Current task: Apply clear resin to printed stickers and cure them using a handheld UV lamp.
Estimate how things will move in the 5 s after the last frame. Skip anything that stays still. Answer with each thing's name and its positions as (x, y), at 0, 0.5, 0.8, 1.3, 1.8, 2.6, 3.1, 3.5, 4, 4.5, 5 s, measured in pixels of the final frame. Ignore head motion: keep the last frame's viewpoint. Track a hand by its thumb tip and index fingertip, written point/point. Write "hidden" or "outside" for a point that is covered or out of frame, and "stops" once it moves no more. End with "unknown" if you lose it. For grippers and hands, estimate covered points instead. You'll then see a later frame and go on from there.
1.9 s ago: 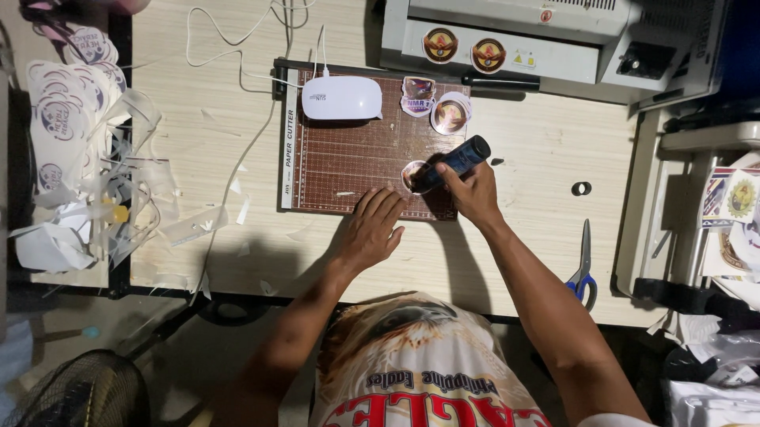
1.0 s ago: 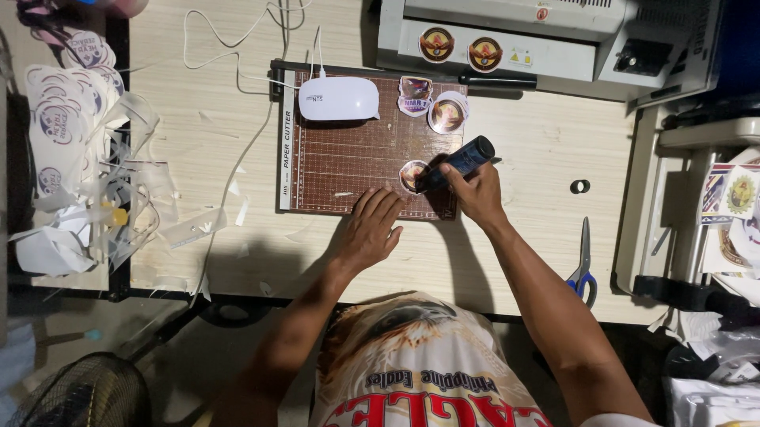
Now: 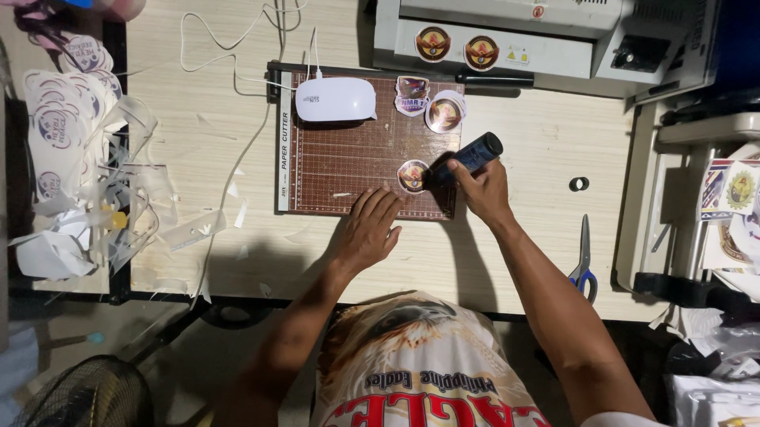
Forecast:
dark resin bottle: (468, 159) (469, 158) (467, 159) (474, 153) (476, 151) (480, 147) (479, 143) (478, 142) (476, 138) stops
right hand: (451, 162)/(460, 173) (451, 162)/(460, 171) (450, 162)/(457, 174) (456, 156)/(465, 168) (458, 153)/(466, 163) (460, 149)/(470, 156) (460, 144)/(471, 151) (460, 144)/(468, 151) (458, 139)/(469, 146) stops

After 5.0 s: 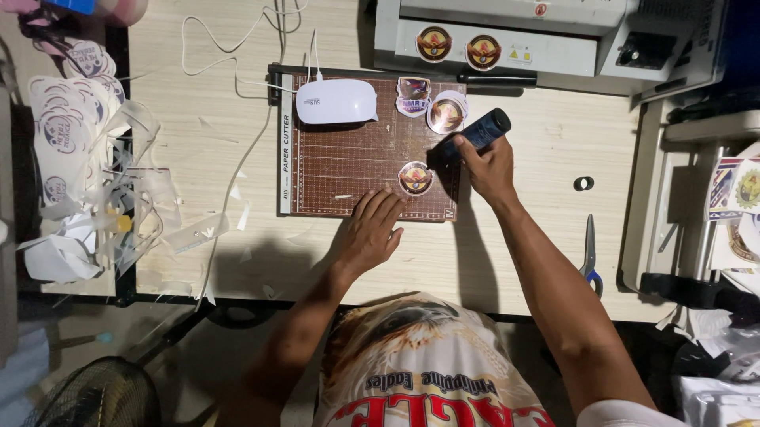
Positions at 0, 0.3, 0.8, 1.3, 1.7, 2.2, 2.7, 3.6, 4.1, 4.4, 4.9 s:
dark resin bottle: (475, 136) (470, 132) (467, 129) (471, 131) (475, 134) (463, 129) (459, 129) (450, 133) (446, 134) (446, 137) (455, 134)
right hand: (457, 137)/(468, 146) (452, 134)/(462, 139) (448, 132)/(458, 137) (452, 133)/(460, 137) (455, 135)/(466, 141) (446, 131)/(456, 136) (441, 131)/(450, 137) (431, 136)/(439, 139) (429, 138)/(438, 144) (427, 140)/(437, 144) (437, 136)/(448, 139)

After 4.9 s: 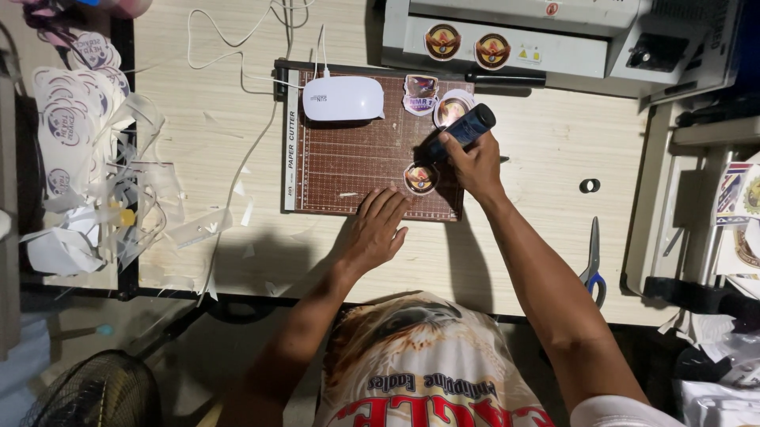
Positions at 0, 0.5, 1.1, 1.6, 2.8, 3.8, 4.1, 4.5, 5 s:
right hand: (443, 135)/(454, 138) (443, 138)/(452, 140) (443, 140)/(452, 148) (440, 148)/(447, 155) (444, 144)/(450, 150) (449, 143)/(457, 151) (445, 145)/(455, 155) (442, 144)/(450, 150) (450, 145)/(459, 153)

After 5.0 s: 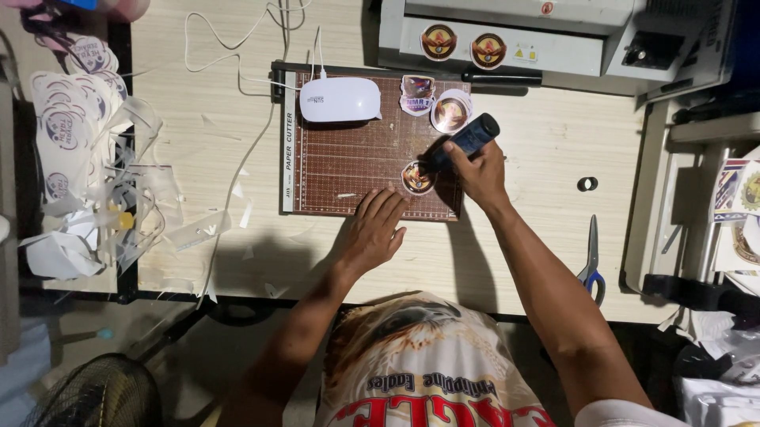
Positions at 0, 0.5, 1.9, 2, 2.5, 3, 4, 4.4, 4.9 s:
dark resin bottle: (464, 141) (458, 141) (454, 141) (452, 142) (456, 137) (455, 138) (451, 146) stops

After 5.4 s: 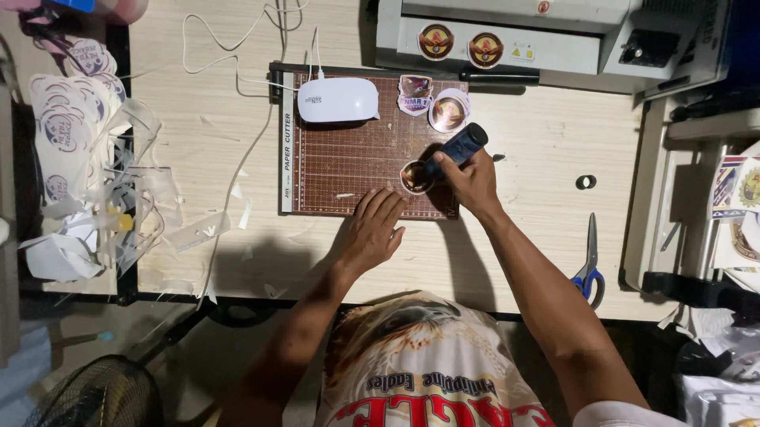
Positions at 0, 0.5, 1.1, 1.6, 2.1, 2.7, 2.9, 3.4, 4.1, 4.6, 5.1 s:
dark resin bottle: (454, 152) (459, 150) (455, 154) (463, 153) (470, 148) (469, 149) (475, 146) (469, 146) (468, 136) (468, 137) (474, 138)
right hand: (439, 154)/(446, 161) (443, 153)/(450, 162) (440, 158)/(448, 164) (446, 156)/(453, 165) (451, 152)/(462, 165) (451, 152)/(462, 161) (456, 148)/(466, 154) (450, 150)/(459, 158) (451, 139)/(460, 143) (451, 142)/(460, 147) (456, 141)/(467, 148)

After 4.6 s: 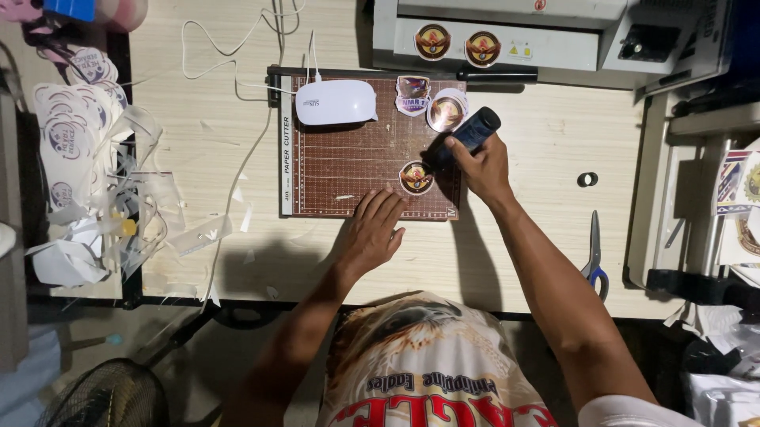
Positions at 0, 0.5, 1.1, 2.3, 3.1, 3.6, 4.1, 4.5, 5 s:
right hand: (449, 140)/(459, 146) (454, 139)/(466, 146) (454, 145)/(464, 154) (441, 131)/(451, 135) (447, 134)/(456, 141) (446, 134)/(454, 141) (439, 135)/(448, 137) (443, 137)/(452, 132) (437, 136)/(448, 138)

